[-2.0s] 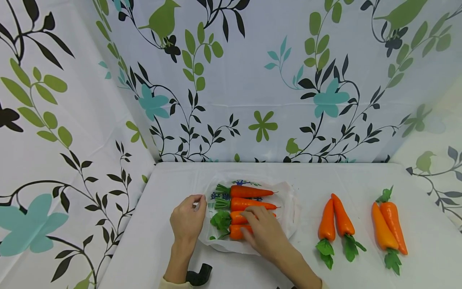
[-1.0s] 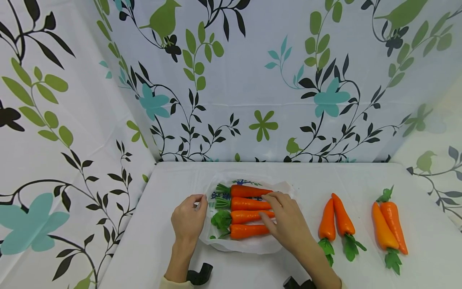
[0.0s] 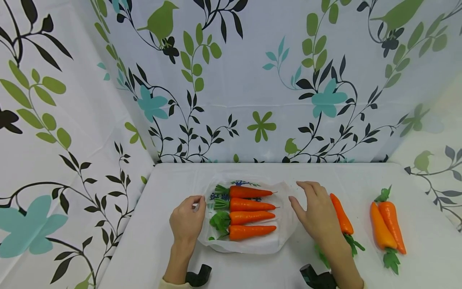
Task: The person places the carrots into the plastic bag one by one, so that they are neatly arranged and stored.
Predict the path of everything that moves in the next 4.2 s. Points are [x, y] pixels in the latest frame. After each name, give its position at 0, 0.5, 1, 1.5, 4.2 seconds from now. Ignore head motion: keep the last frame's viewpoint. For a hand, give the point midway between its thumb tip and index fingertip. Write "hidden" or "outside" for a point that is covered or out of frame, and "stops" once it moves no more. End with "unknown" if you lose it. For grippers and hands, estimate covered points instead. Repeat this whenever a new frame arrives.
orange toy carrot with green leaves: [325, 223] [325, 223] [325, 223] [325, 223] [319, 213]
right hand: [289, 192] [299, 190] [306, 192] [309, 195] [308, 201]

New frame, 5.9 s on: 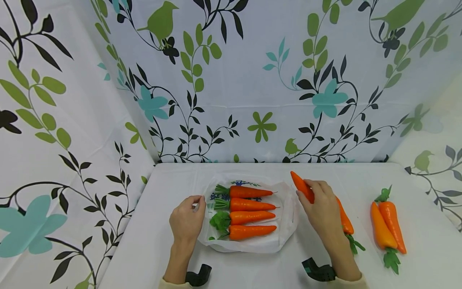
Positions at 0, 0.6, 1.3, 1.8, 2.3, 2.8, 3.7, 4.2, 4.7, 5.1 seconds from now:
orange toy carrot with green leaves: [309, 195] [295, 195] [282, 198] [271, 201] [260, 207] [243, 213] [244, 205] [249, 200] [252, 196] [252, 195]
right hand: [297, 187] [283, 191] [269, 196] [258, 201] [243, 209] [227, 216] [228, 208] [236, 200] [239, 195] [240, 194]

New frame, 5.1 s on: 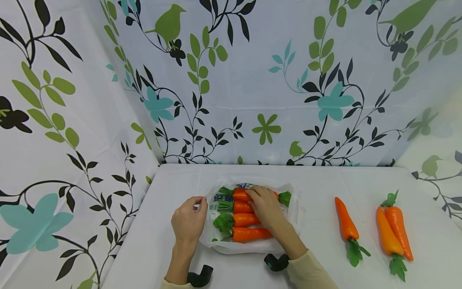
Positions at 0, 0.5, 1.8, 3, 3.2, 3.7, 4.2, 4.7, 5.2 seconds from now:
right hand: [243, 196] [243, 196] [245, 198] [273, 194] [280, 193] [302, 187] [320, 186] [328, 188] [334, 191]

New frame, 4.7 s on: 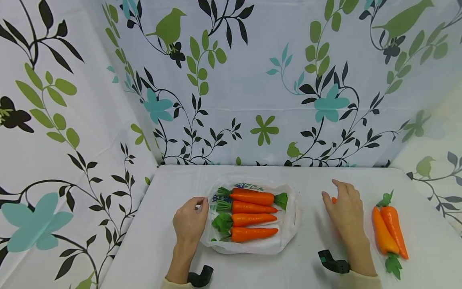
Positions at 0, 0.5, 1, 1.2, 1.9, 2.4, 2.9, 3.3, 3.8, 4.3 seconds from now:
orange toy carrot with green leaves: [342, 224] [342, 224] [342, 224] [342, 224] [342, 223] [342, 222] [342, 223] [341, 221] [339, 216] [338, 211]
right hand: [325, 188] [331, 190] [331, 195] [332, 197] [334, 205] [335, 211] [335, 212] [332, 211] [329, 208] [326, 205]

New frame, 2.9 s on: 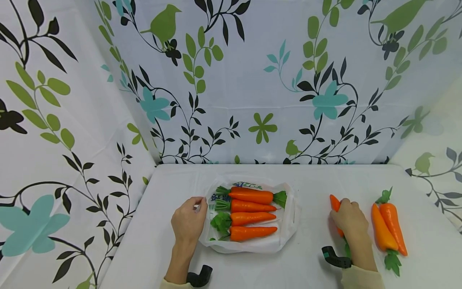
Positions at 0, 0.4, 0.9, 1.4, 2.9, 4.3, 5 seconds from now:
orange toy carrot with green leaves: [341, 221] [340, 219] [338, 214] [337, 210] [330, 198] [316, 188] [302, 187]
right hand: [334, 209] [331, 208] [328, 206] [326, 203] [321, 191] [306, 185] [292, 185]

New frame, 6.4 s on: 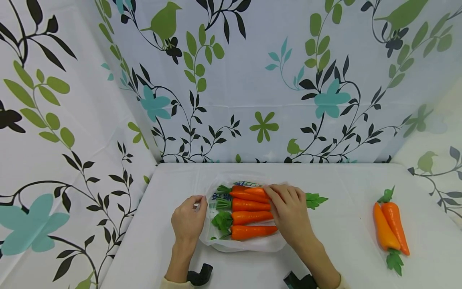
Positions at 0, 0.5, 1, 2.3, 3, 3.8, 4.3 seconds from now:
orange toy carrot with green leaves: [271, 194] [260, 200] [250, 204] [248, 205] [252, 204] stops
right hand: [263, 195] [248, 202] [238, 203] [238, 205] [243, 203] stops

